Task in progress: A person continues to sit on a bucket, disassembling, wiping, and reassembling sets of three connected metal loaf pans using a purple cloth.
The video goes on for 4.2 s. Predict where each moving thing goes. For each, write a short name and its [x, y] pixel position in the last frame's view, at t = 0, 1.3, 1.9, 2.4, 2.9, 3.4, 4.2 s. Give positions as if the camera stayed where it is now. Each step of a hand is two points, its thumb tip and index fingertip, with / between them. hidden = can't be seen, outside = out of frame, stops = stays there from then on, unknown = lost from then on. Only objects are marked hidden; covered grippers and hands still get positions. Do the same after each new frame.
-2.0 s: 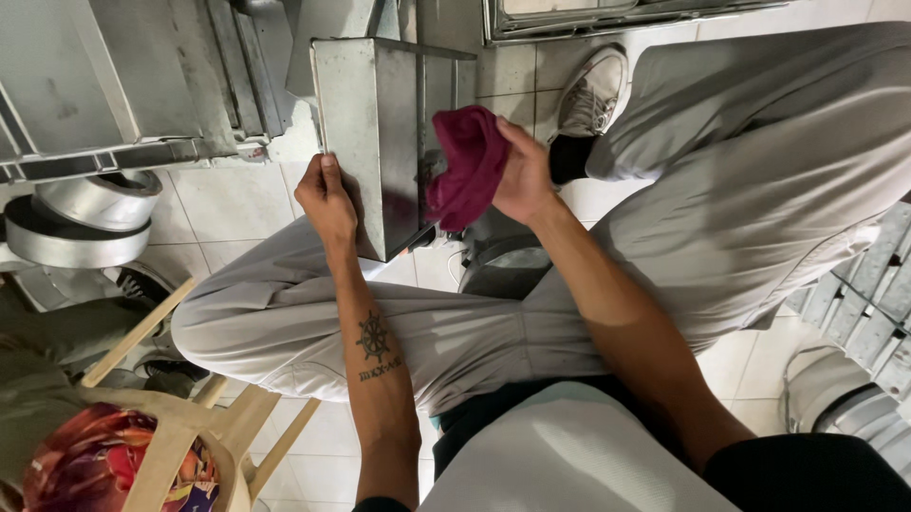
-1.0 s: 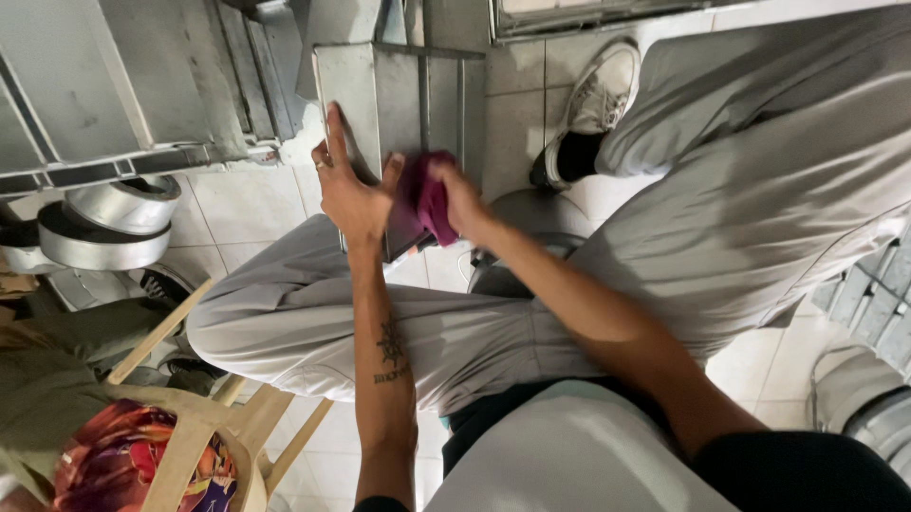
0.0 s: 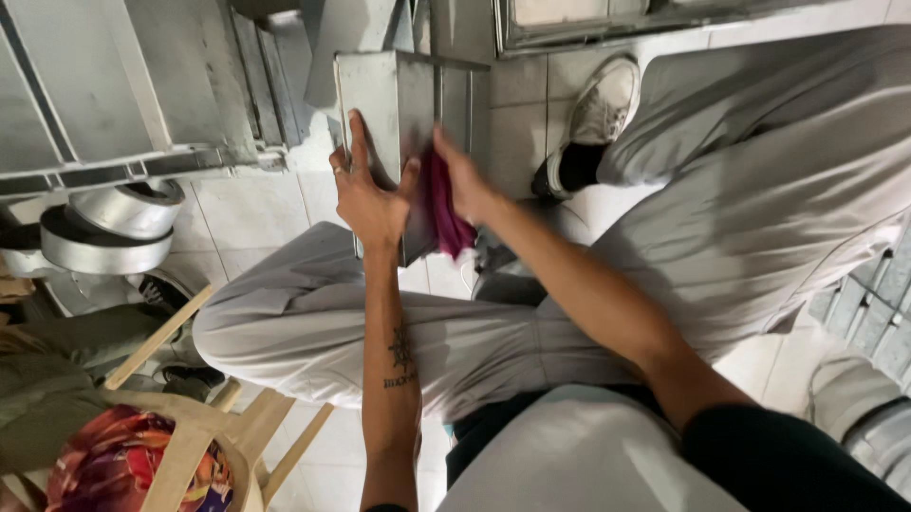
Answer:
set of three connected metal loaf pans: [413, 142] [425, 150] [425, 151] [408, 159] [390, 179] [372, 194] [350, 218]
purple cloth: [447, 206] [453, 151] [450, 156] [460, 169] [490, 132] [476, 171] [460, 119]
left hand: [421, 172]/[353, 123] [426, 173]/[367, 117] [425, 179]/[366, 121] [401, 183]/[334, 134] [385, 229]/[285, 176] [379, 294]/[243, 255] [379, 344]/[239, 318]
right hand: [429, 126]/[400, 147] [447, 197]/[452, 180] [455, 183]/[435, 166] [477, 191]/[444, 178] [490, 128]/[479, 117] [466, 188]/[464, 190] [436, 165]/[416, 177]

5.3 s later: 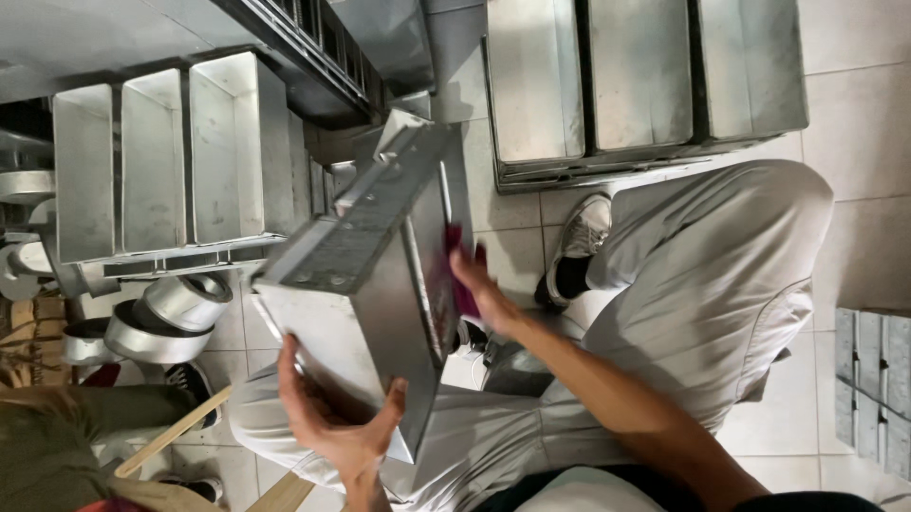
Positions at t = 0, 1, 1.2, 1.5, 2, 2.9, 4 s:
set of three connected metal loaf pans: [373, 277] [332, 304] [335, 306] [340, 306] [296, 262] [299, 298] [483, 283]
purple cloth: [464, 277] [455, 246] [479, 242] [457, 238] [458, 244] [481, 236] [634, 265]
left hand: [399, 390]/[289, 352] [320, 433]/[185, 356] [329, 439]/[193, 356] [333, 443]/[200, 332] [304, 423]/[97, 337] [302, 510]/[116, 457] [336, 317]/[313, 296]
right hand: [457, 270]/[433, 272] [450, 292]/[437, 294] [461, 322]/[448, 299] [432, 341]/[416, 285] [427, 326]/[413, 312] [475, 249]/[467, 271] [603, 239]/[603, 262]

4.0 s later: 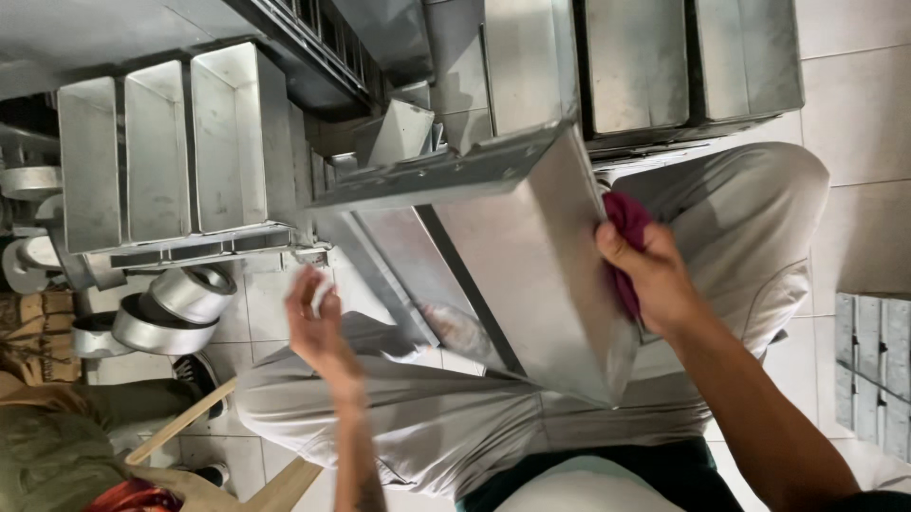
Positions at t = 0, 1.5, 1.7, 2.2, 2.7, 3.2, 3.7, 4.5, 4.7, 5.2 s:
set of three connected metal loaf pans: [477, 263] [473, 252] [475, 261] [480, 253] [480, 259] [482, 258] [461, 256] [449, 254] [451, 249] [433, 245]
purple cloth: [623, 242] [473, 244] [476, 201] [472, 233] [460, 193] [462, 184] [534, 210] [461, 208] [463, 276] [440, 245]
left hand: [333, 300]/[310, 280] [457, 249]/[436, 215] [468, 256]/[444, 220] [461, 250]/[443, 224] [451, 250]/[445, 225] [451, 251]/[448, 224] [430, 260]/[426, 240] [434, 244]/[428, 237] [422, 243]/[421, 237] [425, 240]/[378, 215]
right hand: [593, 217]/[594, 240] [478, 282]/[455, 255] [481, 246]/[467, 209] [477, 269]/[460, 250] [464, 228]/[449, 205] [459, 223]/[442, 206] [550, 189]/[558, 165] [474, 198]/[451, 203] [457, 265]/[443, 269] [459, 276]/[437, 269]

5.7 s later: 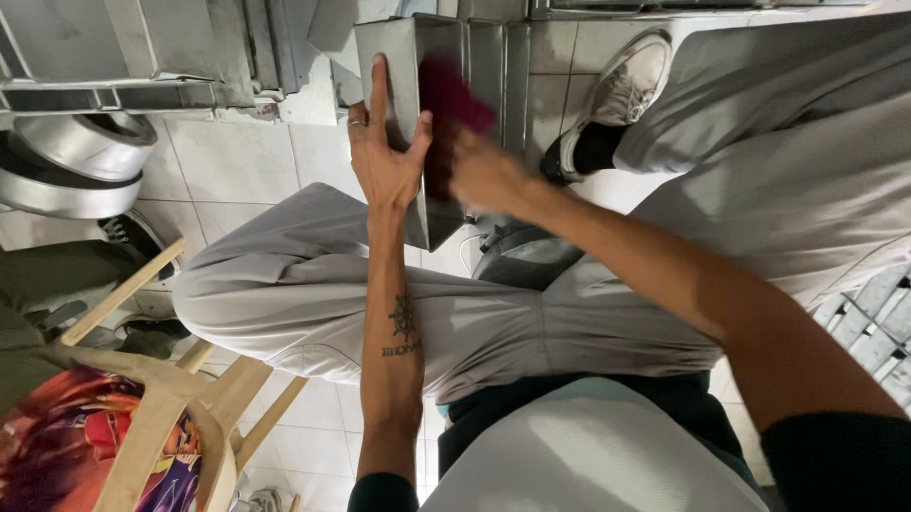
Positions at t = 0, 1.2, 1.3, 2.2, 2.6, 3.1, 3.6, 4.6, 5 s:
set of three connected metal loaf pans: [434, 125] [449, 127] [446, 125] [422, 126] [432, 121] [434, 130] [439, 131] [448, 143] [456, 133]
purple cloth: [450, 114] [456, 154] [455, 154] [449, 133] [455, 107] [461, 74] [475, 89] [466, 31] [456, 207]
left hand: [429, 120]/[377, 70] [412, 123]/[395, 69] [412, 118]/[394, 66] [414, 123]/[377, 65] [443, 120]/[391, 64] [445, 126]/[389, 67] [453, 124]/[396, 61] [436, 130]/[398, 67] [444, 130]/[389, 72]
right hand: [464, 212]/[470, 203] [479, 148]/[469, 137] [469, 160]/[459, 150] [449, 193]/[449, 181] [474, 193]/[473, 189] [477, 139]/[503, 141] [493, 86]/[484, 80] [445, 30]/[432, 65] [450, 210]/[439, 201]

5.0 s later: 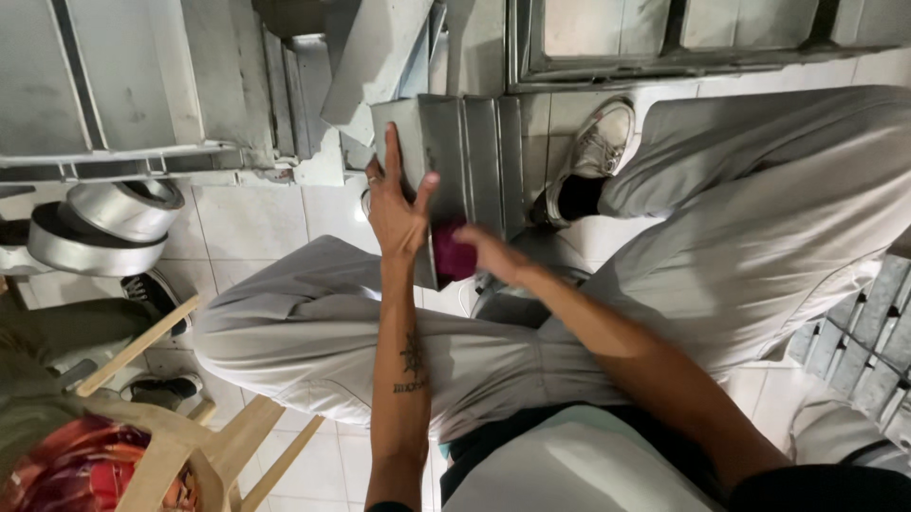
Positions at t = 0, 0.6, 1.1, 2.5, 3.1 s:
set of three connected metal loaf pans: [448, 182] [450, 199] [439, 214] [440, 225] [370, 240]
purple cloth: [453, 249] [478, 190] [474, 212] [449, 158] [503, 203]
left hand: [438, 180]/[391, 136] [424, 226]/[372, 158] [394, 242]/[333, 173] [382, 249]/[327, 167] [302, 283]/[205, 178]
right hand: [447, 252]/[438, 245] [484, 195]/[480, 202] [479, 226]/[481, 221] [437, 222]/[445, 223] [561, 166]/[511, 167]

